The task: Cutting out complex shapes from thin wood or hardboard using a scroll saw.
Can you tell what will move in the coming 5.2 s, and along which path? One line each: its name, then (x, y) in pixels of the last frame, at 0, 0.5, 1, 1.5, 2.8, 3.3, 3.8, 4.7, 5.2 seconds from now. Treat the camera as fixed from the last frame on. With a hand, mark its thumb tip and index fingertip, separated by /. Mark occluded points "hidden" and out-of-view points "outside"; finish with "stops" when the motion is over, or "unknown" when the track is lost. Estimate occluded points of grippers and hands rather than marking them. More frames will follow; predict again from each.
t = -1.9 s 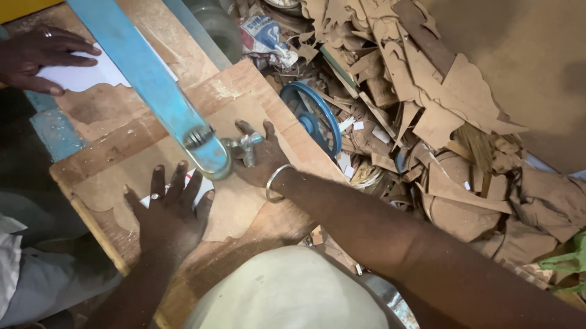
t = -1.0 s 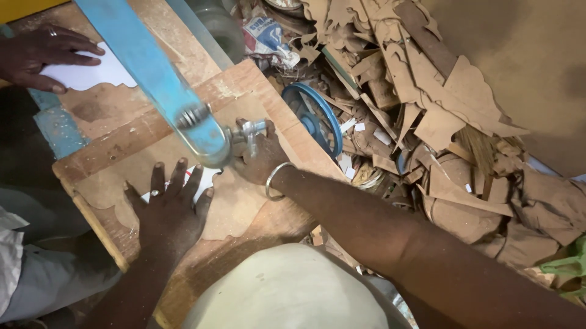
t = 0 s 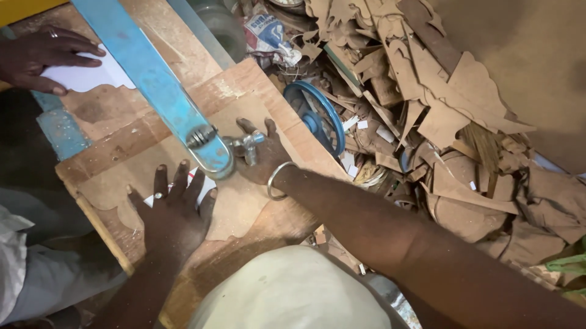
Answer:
white cut-out board piece with a curved edge: (192, 183) (194, 182) (195, 186) (194, 185) (194, 184) (185, 190) (218, 229) (401, 200) (449, 171)
left hand: (212, 194)/(196, 171) (211, 197)/(197, 174) (213, 200)/(199, 176) (214, 196)/(201, 170) (213, 195)/(199, 170) (197, 209)/(179, 186) (227, 248)/(212, 215) (352, 200)/(350, 191) (301, 225)/(303, 213)
right hand: (235, 163)/(234, 146) (230, 165)/(230, 151) (233, 167)/(231, 149) (237, 163)/(233, 151) (240, 163)/(237, 153) (254, 177)/(247, 149) (299, 219)/(291, 191) (400, 214)/(386, 194) (459, 177)/(443, 162)

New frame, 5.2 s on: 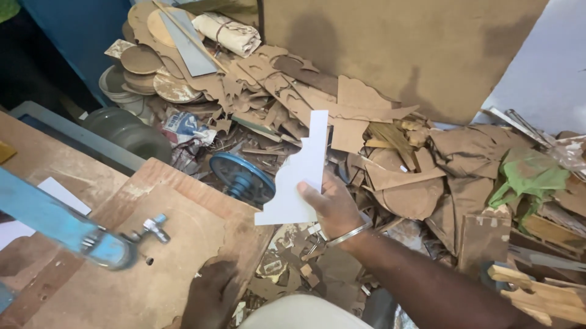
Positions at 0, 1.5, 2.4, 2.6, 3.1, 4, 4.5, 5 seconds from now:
white cut-out board piece with a curved edge: (297, 183) (297, 186) (295, 190) (295, 190) (292, 194) (273, 202) (256, 160) (253, 47)
left hand: (236, 281)/(234, 270) (242, 282)/(240, 270) (246, 282)/(243, 270) (246, 282)/(244, 270) (244, 282)/(243, 267) (258, 231)/(264, 231) (251, 181)/(257, 176) (248, 89)/(248, 79)
right hand: (301, 185)/(293, 178) (301, 189)/(291, 181) (303, 189)/(292, 184) (304, 189)/(291, 183) (301, 190)/(287, 185) (287, 201)/(267, 199) (299, 197)/(292, 209) (288, 235)/(291, 244)

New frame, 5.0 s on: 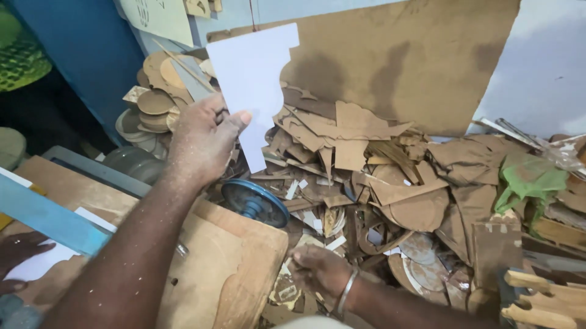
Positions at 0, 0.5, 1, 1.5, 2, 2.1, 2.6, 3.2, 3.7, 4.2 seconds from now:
white cut-out board piece with a curved edge: (252, 84) (281, 101) (285, 109) (282, 112) (279, 117) (279, 118) (280, 129) (275, 183) (223, 187) outside
left hand: (249, 119)/(249, 111) (273, 126)/(274, 117) (277, 130)/(277, 124) (275, 133)/(273, 125) (274, 138)/(272, 133) (274, 140)/(273, 133) (276, 148)/(275, 140) (271, 202)/(272, 201) (215, 216)/(220, 206) outside
right hand: (293, 252)/(296, 261) (302, 265)/(300, 267) (305, 266)/(301, 269) (303, 265)/(300, 264) (302, 261)/(299, 264) (303, 260)/(298, 263) (305, 253)/(301, 259) (302, 245)/(297, 250) (285, 252)/(281, 255) (286, 249)/(284, 254)

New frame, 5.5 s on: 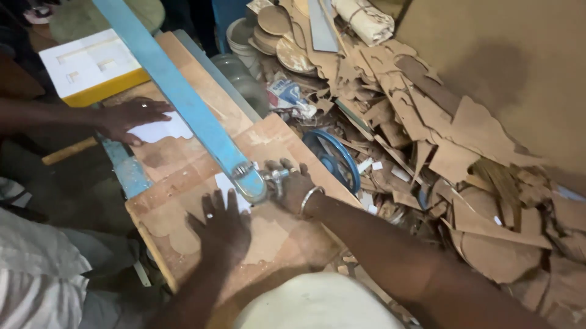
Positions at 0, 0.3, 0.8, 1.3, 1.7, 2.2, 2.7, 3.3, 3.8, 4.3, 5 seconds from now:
white cut-out board piece with a curved edge: (231, 195) (232, 192) (233, 202) (239, 202) stops
left hand: (246, 213)/(229, 191) (247, 213)/(232, 192) (249, 244)/(230, 195) (251, 246)/(229, 196) (253, 245)/(231, 196) stops
right hand: (267, 195)/(267, 174) (257, 191)/(250, 169) (257, 196)/(250, 168) (257, 197)/(245, 169) (260, 196)/(249, 169) (258, 194)/(248, 171) (259, 194)/(248, 170) (258, 199)/(246, 168) (261, 193)/(248, 166) (256, 194)/(247, 172) (257, 196)/(243, 170)

